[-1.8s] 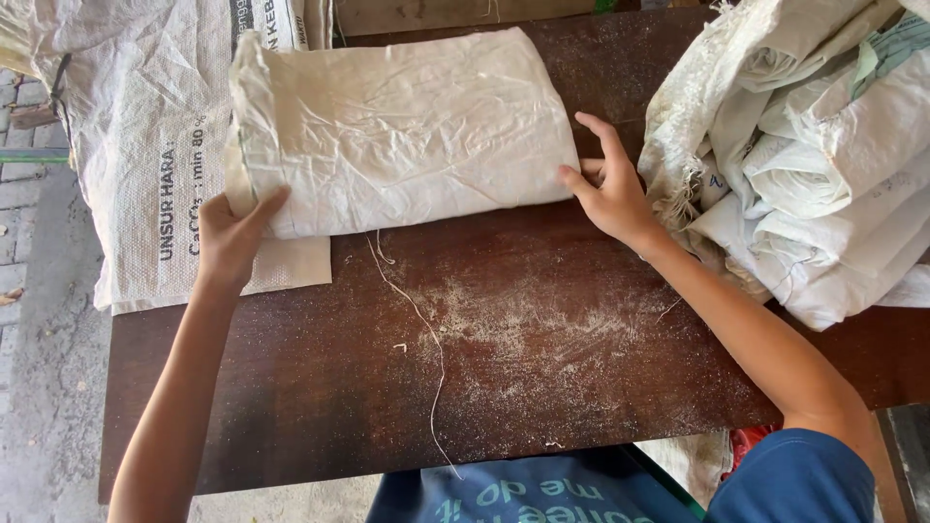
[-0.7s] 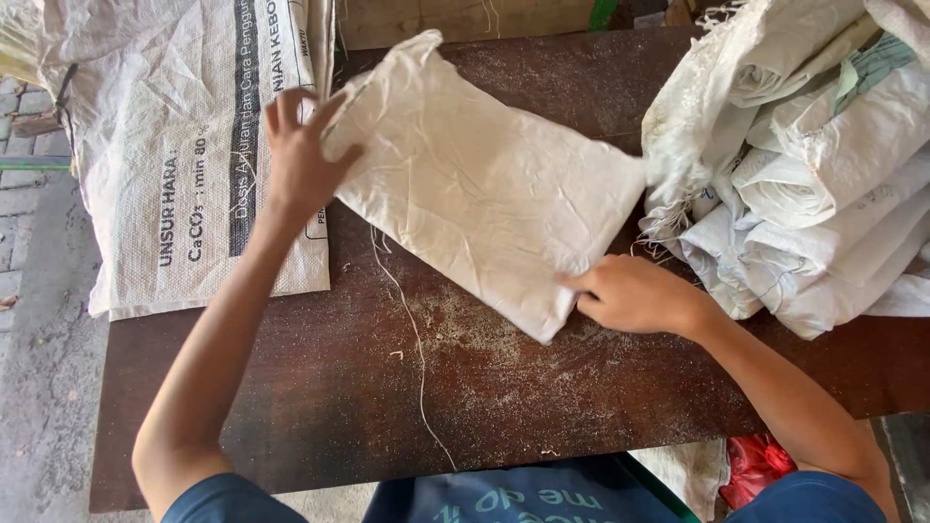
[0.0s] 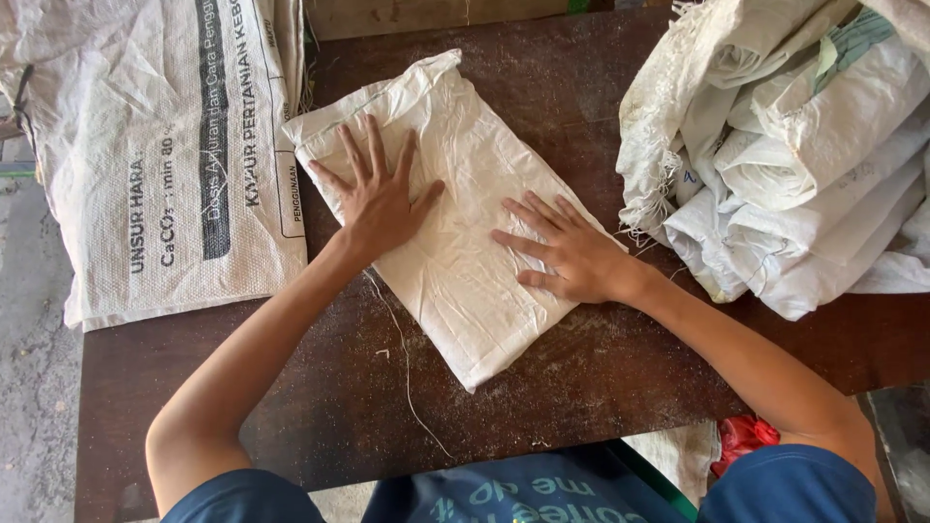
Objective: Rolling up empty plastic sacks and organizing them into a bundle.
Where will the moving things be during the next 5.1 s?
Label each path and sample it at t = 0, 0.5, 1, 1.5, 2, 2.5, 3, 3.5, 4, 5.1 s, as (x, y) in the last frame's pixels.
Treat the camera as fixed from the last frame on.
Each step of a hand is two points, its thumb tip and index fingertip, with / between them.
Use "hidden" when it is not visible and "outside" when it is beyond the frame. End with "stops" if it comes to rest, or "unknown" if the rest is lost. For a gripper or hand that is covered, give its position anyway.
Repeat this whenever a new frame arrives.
plain white woven sack: (450, 218) (459, 206) (471, 199) (477, 204) (474, 198) (468, 199) (473, 197) (475, 179) (477, 167) (471, 149)
left hand: (444, 186)/(413, 129) (461, 162)/(451, 106) (474, 197)/(457, 137) (470, 209)/(449, 147) (463, 215)/(448, 166) (466, 364)/(451, 301) (448, 361)/(463, 302) (447, 296)/(469, 257) (444, 282)/(461, 236) (478, 247)/(454, 204)
right hand: (516, 281)/(491, 231) (491, 275)/(484, 216) (477, 238)/(474, 181) (481, 219)/(483, 153) (485, 219)/(479, 164) (492, 323)/(503, 286) (522, 335)/(497, 304) (505, 282)/(475, 250) (496, 261)/(468, 234) (481, 235)/(478, 213)

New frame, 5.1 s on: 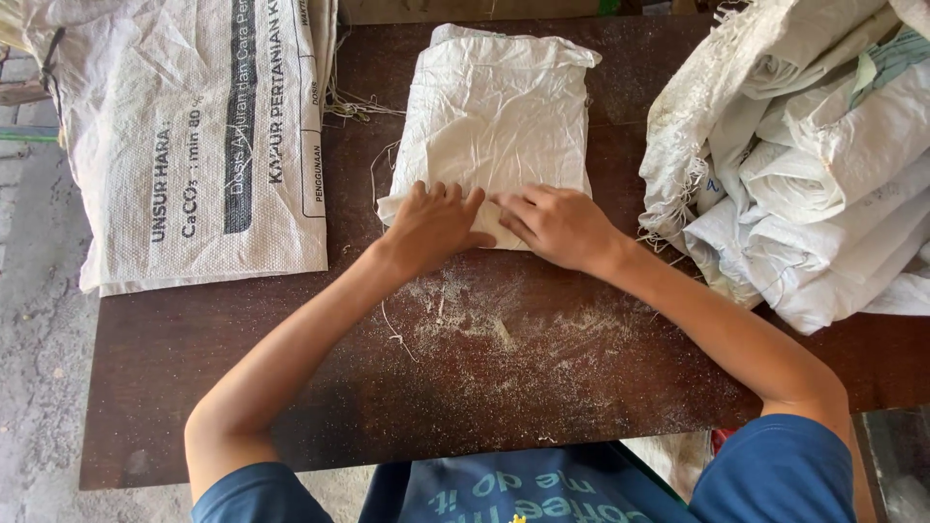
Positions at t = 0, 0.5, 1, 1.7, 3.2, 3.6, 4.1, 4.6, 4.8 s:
plain white woven sack: (494, 142) (496, 138) (502, 136) (498, 128) (502, 137) (506, 163) (513, 186) (501, 191) (500, 188)
left hand: (492, 241)/(472, 196) (498, 201)/(469, 188) (482, 206)/(447, 163) (486, 174)/(432, 184) (504, 174)/(483, 159) (523, 203)/(482, 163) (506, 241)/(475, 159) (504, 240)/(485, 169) (503, 228)/(472, 184)
right hand: (498, 229)/(495, 207) (503, 239)/(504, 198) (506, 212)/(515, 204) (497, 219)/(514, 159) (524, 195)/(513, 168) (515, 208)/(501, 174) (514, 229)/(500, 205) (509, 207)/(502, 185) (502, 209)/(509, 194)

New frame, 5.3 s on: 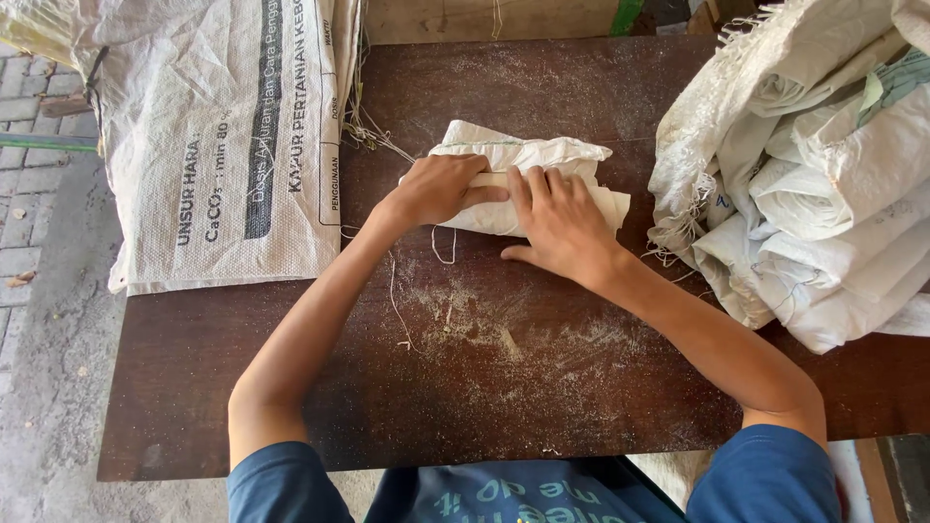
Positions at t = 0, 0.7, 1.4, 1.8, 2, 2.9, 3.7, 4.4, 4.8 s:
left hand: (509, 201)/(476, 185) (484, 250)/(501, 164) (487, 236)/(481, 174) (491, 240)/(488, 164) (492, 240)/(487, 165) (494, 239)/(487, 162) (494, 233)/(490, 160) (494, 235)/(497, 160) (497, 233)/(500, 159)
right hand: (508, 251)/(517, 165) (508, 236)/(528, 179) (519, 233)/(530, 176) (518, 234)/(529, 174) (517, 234)/(526, 174) (516, 231)/(522, 173) (517, 232)/(521, 170) (521, 226)/(522, 180) (523, 233)/(522, 188)

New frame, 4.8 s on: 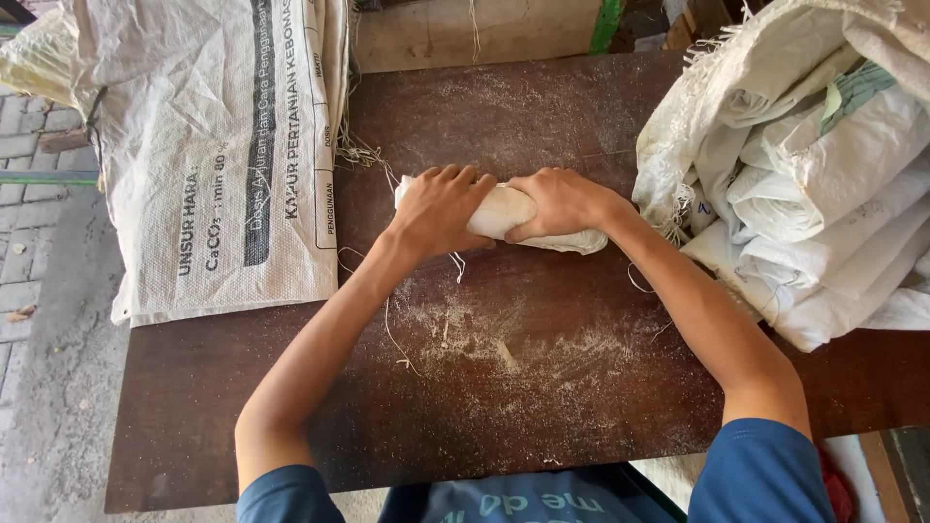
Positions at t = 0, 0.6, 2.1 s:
plain white woven sack: (500, 211) (502, 213) (549, 217)
left hand: (489, 251)/(488, 180) (489, 250)/(487, 180) (506, 241)/(549, 187)
right hand: (514, 250)/(511, 206) (514, 252)/(512, 205) (577, 265)/(571, 186)

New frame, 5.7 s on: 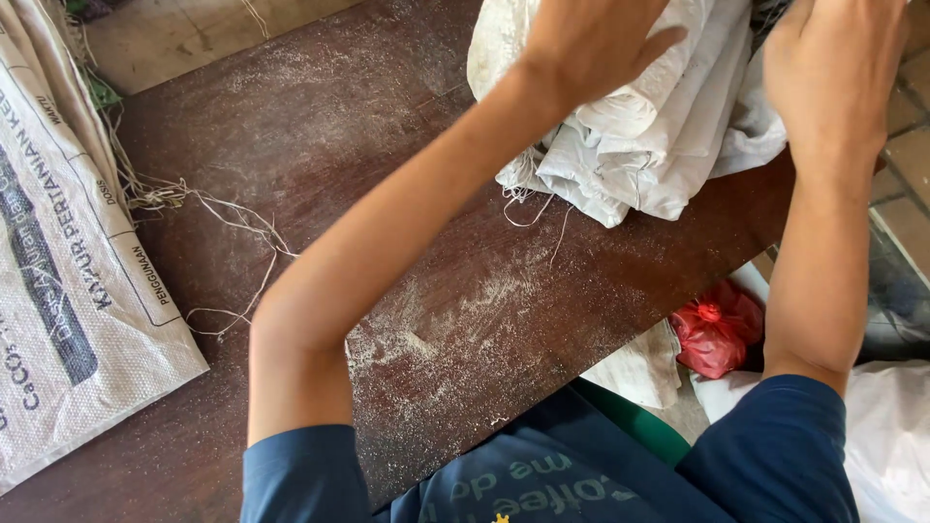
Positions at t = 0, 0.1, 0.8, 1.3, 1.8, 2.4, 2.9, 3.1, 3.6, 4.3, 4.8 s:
white sack with black print: (58, 291) (58, 291) (58, 291) (58, 291) outside outside (238, 270) (252, 278) (275, 264) (291, 275) (247, 239)
right hand: (833, 19)/(816, 4) (849, 16)/outside (710, 45)/(703, 1) (280, 226)/(275, 211) (95, 251)/(92, 217) (57, 248)/(27, 258) (400, 176)/(383, 175) (469, 194)/(443, 200) (423, 171)/(382, 187) (420, 187)/(410, 175) (417, 168)/(419, 172)

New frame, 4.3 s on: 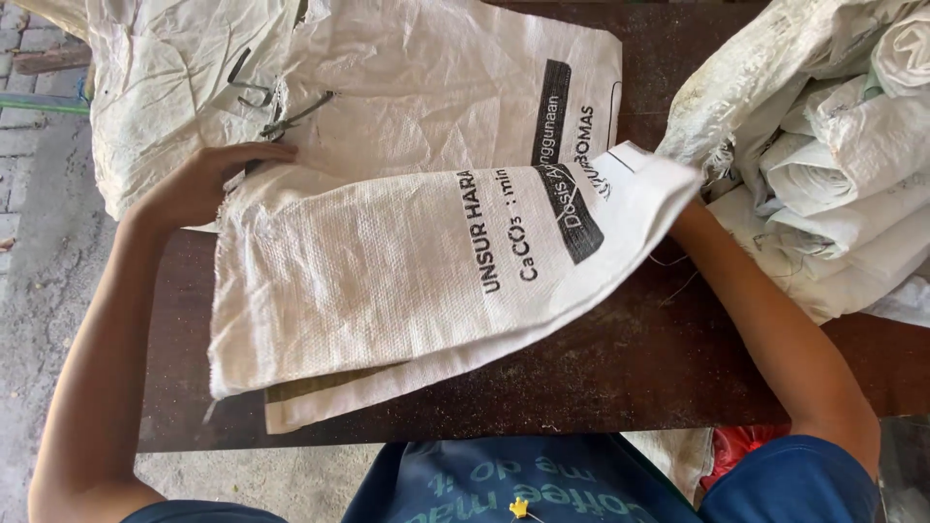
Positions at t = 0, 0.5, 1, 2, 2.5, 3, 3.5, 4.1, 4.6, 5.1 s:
white sack with black print: (443, 211) (424, 163) (446, 112) (426, 112) (475, 142) (538, 154) (537, 144) (544, 136) (544, 127) (539, 127)
left hand: (253, 189)/(293, 155) (267, 175)/(273, 153) (280, 132)/(260, 164) (347, 81)/(327, 52) (401, 90)/(401, 51) (483, 177)/(481, 136) (430, 322)/(470, 269) (443, 272)/(490, 250) (461, 269)/(492, 244) (473, 252)/(493, 234)
right hand: (592, 188)/(584, 174) (595, 170)/(590, 175) (604, 172)/(598, 188) (564, 273)/(538, 238) (588, 295)/(551, 270) (581, 286)/(546, 264) (576, 276)/(552, 263) (554, 274)/(554, 230) (547, 272)/(554, 235) (559, 266)/(563, 247)

